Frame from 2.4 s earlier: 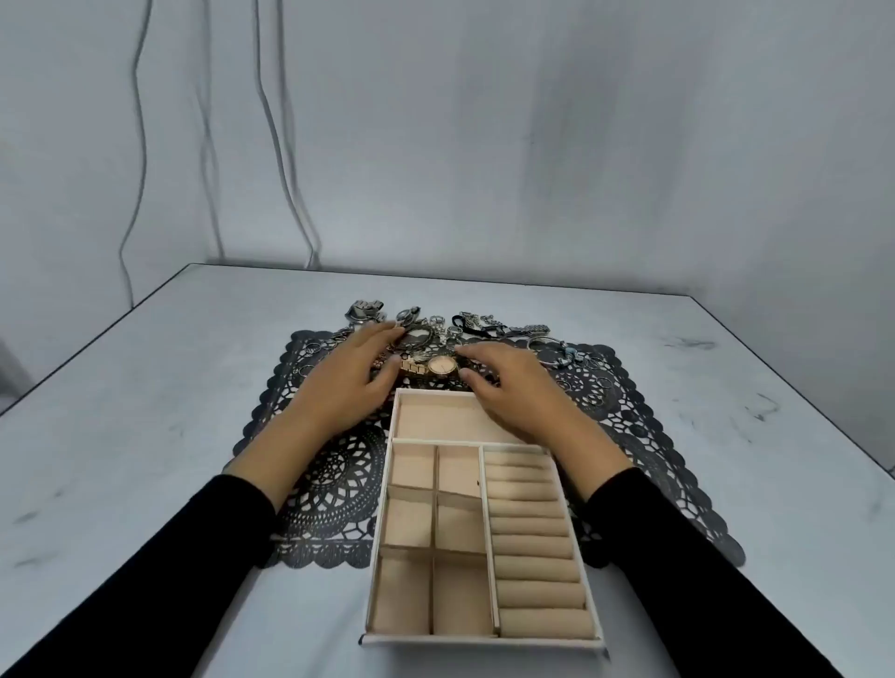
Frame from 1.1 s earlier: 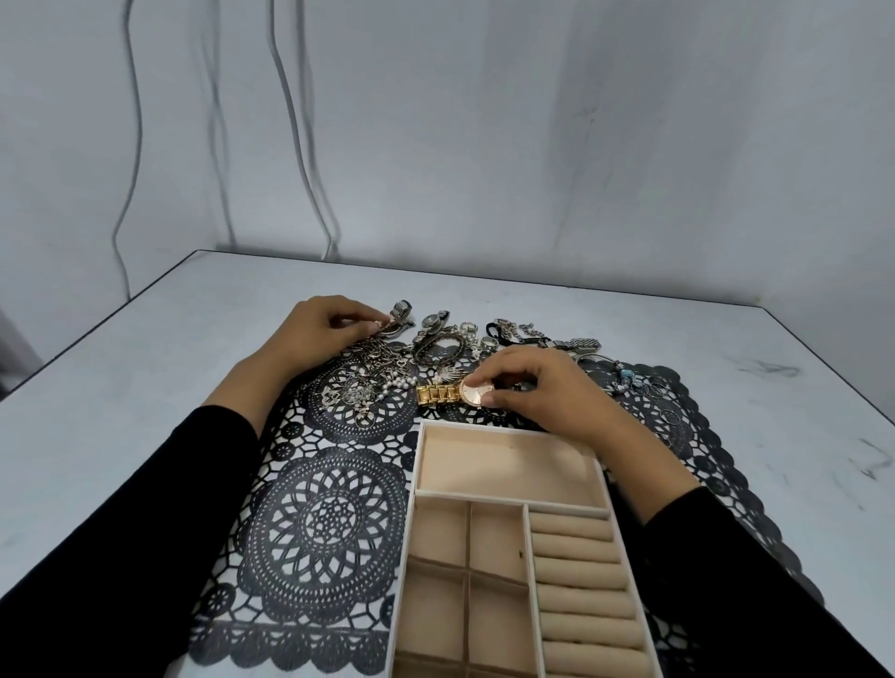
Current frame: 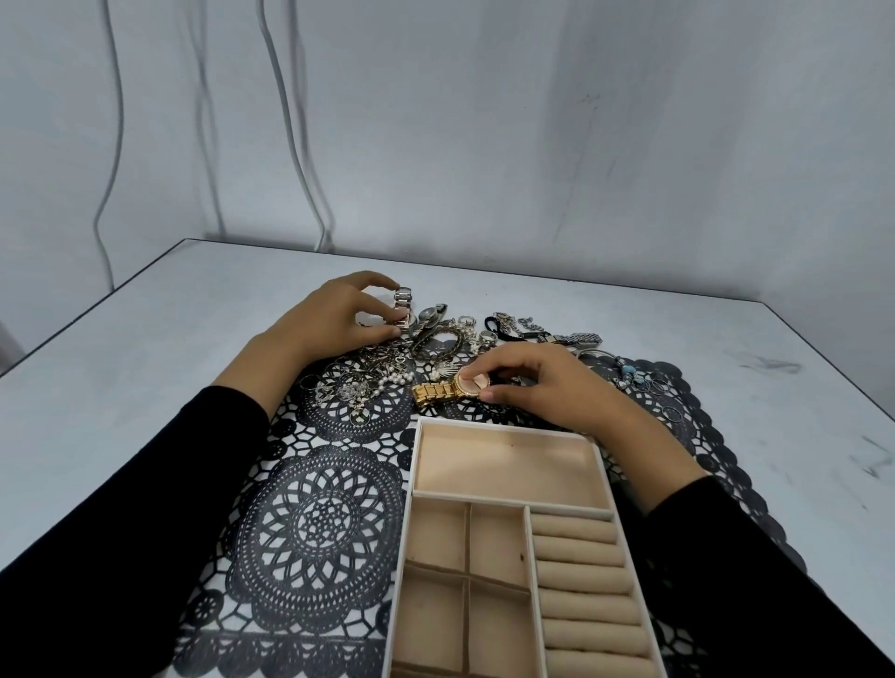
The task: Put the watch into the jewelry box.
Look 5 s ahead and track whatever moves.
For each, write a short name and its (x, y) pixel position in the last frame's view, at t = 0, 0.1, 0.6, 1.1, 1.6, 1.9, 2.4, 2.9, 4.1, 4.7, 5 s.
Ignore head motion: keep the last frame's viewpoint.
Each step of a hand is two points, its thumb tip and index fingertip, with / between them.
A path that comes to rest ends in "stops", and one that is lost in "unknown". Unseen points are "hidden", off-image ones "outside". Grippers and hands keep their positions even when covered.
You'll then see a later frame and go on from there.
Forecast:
gold watch: (463, 384) (463, 384) (463, 384) (464, 384) (467, 376) (470, 368) (467, 371) (467, 371) (485, 341) (494, 350) (487, 379)
silver watch: (400, 305) (403, 303) (404, 304) (408, 301) (394, 304) (387, 308) (389, 307) (377, 301) (385, 282) (379, 313) (384, 343)
left hand: (397, 332)/(404, 318) (399, 329)/(404, 321) (398, 326)/(404, 314) (400, 321)/(414, 305) (380, 290)/(390, 288) (377, 291)/(388, 295) (378, 287)/(387, 291) (372, 274)/(380, 282) (389, 280)/(387, 257) (385, 313)/(386, 291) (387, 345)/(392, 318)
right hand: (478, 392)/(464, 371) (479, 394)/(464, 371) (478, 394)/(464, 371) (480, 399)/(463, 373) (483, 389)/(467, 359) (490, 384)/(478, 365) (482, 382)/(480, 368) (485, 379)/(476, 368) (497, 334)/(487, 317) (511, 344)/(497, 319) (508, 374)/(490, 344)

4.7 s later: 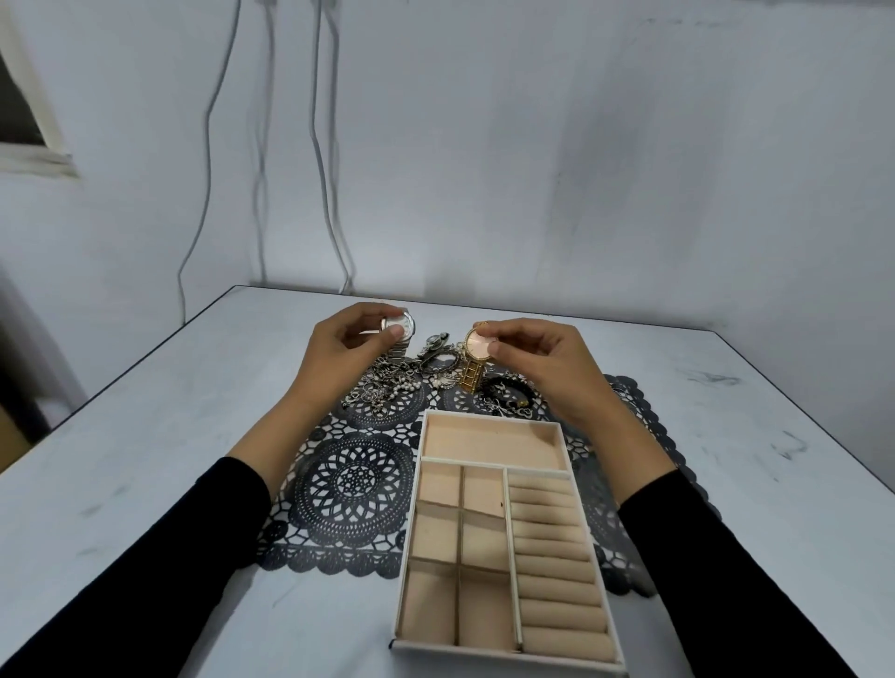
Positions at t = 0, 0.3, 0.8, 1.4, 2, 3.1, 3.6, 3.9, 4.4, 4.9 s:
gold watch: (477, 351) (471, 370) (438, 414) (438, 421) stops
silver watch: (397, 328) (402, 345) (393, 363) (400, 370) (402, 373) (399, 369) (426, 374) (450, 390) (472, 424) (466, 429)
left hand: (400, 330)/(402, 314) (403, 350)/(406, 332) (394, 366)/(397, 345) (399, 376)/(402, 357) (400, 379)/(402, 358) (399, 375)/(402, 356) (429, 385)/(430, 365) (456, 405)/(458, 382) (480, 441)/(483, 417) (474, 445)/(476, 422)
right hand: (489, 348)/(479, 331) (487, 367)/(475, 347) (453, 409)/(438, 392) (450, 417)/(438, 402) (447, 418)/(438, 397) (480, 399)/(471, 378) (600, 462)/(593, 436) (605, 487)/(600, 455) stops

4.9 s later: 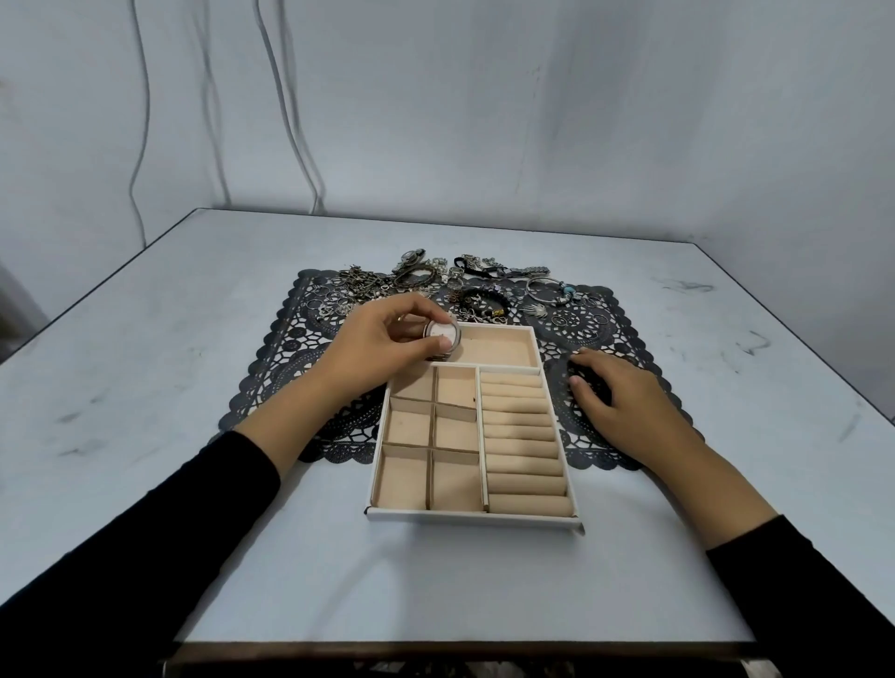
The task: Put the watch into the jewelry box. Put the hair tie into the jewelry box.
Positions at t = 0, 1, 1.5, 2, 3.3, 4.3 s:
left hand: (446, 344)/(447, 323) (432, 320)/(437, 307) (439, 335)/(442, 317) (434, 350)/(439, 326) (390, 300)/(392, 273) (399, 286)/(409, 279)
right hand: (573, 381)/(570, 356) (574, 380)/(568, 357) (573, 381)/(570, 357) (574, 381)/(570, 356) (557, 327)/(550, 308) (504, 312)/(493, 309)

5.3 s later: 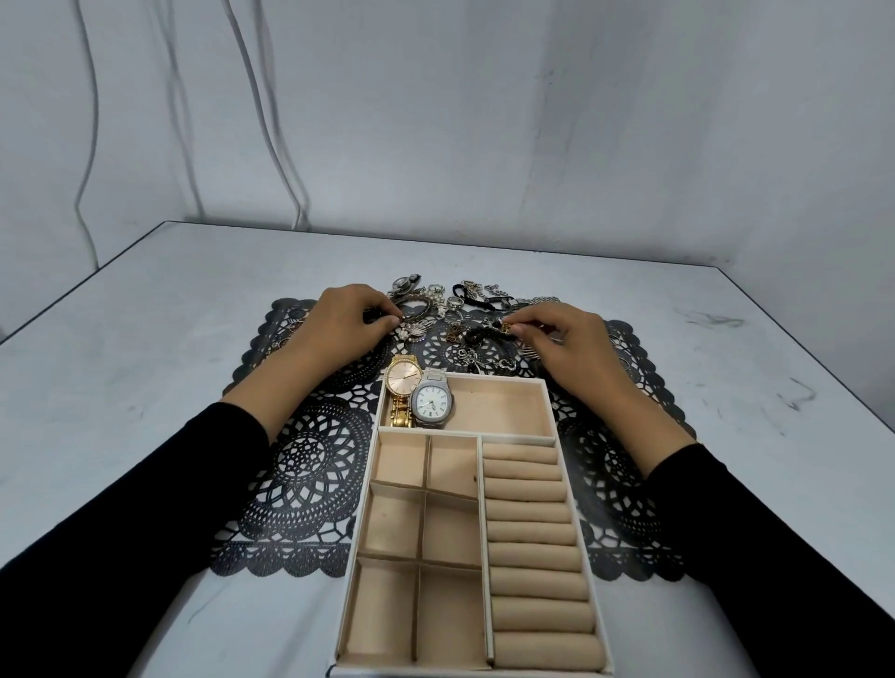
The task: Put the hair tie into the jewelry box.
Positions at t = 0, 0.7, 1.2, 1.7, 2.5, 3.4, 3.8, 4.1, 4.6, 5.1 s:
black beaded bracelet: (489, 338) (516, 316) (514, 327) (470, 426) (456, 466) (446, 473) (444, 476) (444, 474) (443, 471) (451, 472)
brown beaded bracelet: (411, 308) (381, 292) (356, 304) (346, 341) (342, 358) (337, 352) (340, 356) stops
left hand: (395, 315)/(399, 314) (376, 271)/(384, 266) (359, 274)/(363, 263) (346, 306)/(350, 291) (346, 317)/(347, 301) (340, 310)/(341, 296) (343, 312)/(344, 298) stops
right hand: (515, 326)/(506, 319) (533, 288)/(527, 282) (536, 291)/(529, 279) (495, 381)/(486, 369) (489, 416)/(470, 415) (460, 455)/(444, 453) (454, 459)/(435, 441) (423, 476)/(414, 461) (447, 473)/(438, 454) (486, 431)/(471, 410)

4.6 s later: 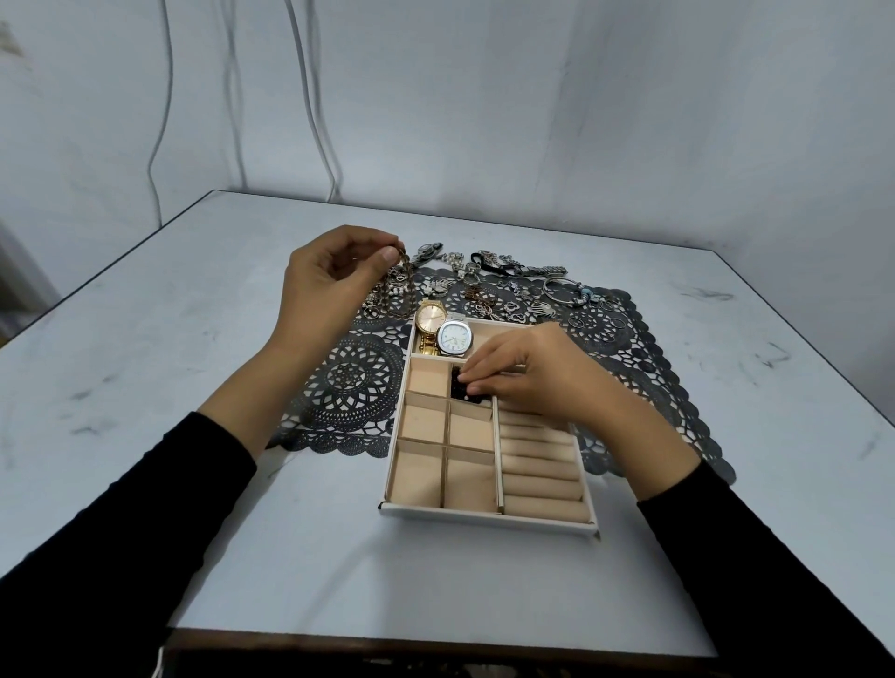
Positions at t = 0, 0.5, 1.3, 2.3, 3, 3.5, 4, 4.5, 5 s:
brown beaded bracelet: (396, 277) (396, 276) (429, 307) (427, 355) (425, 356) (435, 363) (436, 369) (432, 363) (431, 375)
left hand: (392, 256)/(394, 243) (391, 255)/(393, 241) (417, 279)/(424, 265) (421, 335)/(428, 317) (415, 337)/(419, 315) (430, 361)/(432, 343) (428, 372)/(429, 359) (432, 347)/(439, 324) (428, 372)/(435, 357)
right hand: (467, 389)/(461, 374) (502, 351)/(490, 336) (580, 379)/(582, 356) stops

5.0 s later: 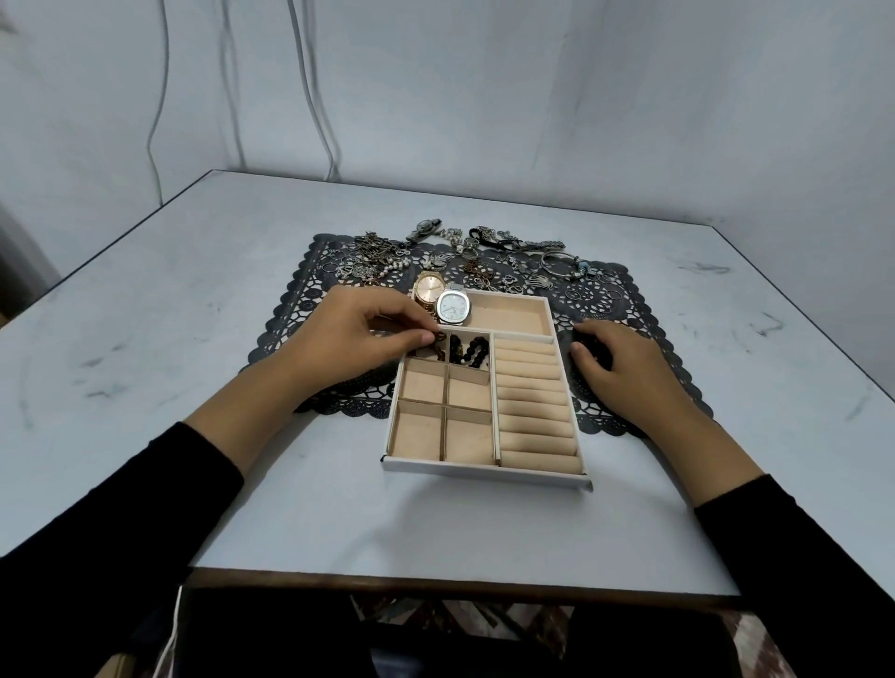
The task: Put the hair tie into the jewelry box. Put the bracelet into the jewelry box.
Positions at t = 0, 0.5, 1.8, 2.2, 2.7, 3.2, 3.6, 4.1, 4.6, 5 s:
thin silver ring: hidden hidden hidden (473, 250) (479, 251) (484, 249) (486, 247) (490, 245) (504, 241) (515, 258)
small silver ring: hidden hidden hidden (462, 252) (461, 253) (462, 254) (460, 259) (456, 255) (439, 235) (413, 242)
left hand: (427, 338)/(434, 324) (426, 343)/(436, 324) (451, 255)/(458, 246) (457, 251)/(465, 254) (456, 253)/(465, 254) (459, 260)/(465, 256) (456, 260)/(460, 257) (449, 254)/(451, 255) (430, 229)/(434, 229) (405, 239)/(409, 237)
right hand: (575, 347)/(575, 327) (576, 346)/(576, 325) (497, 247)/(489, 237) (487, 248)/(476, 244) (490, 254)/(485, 254) (492, 248)/(487, 248) (494, 246)/(489, 246) (497, 244)/(491, 243) (515, 245)/(510, 242) (524, 264)/(520, 257)

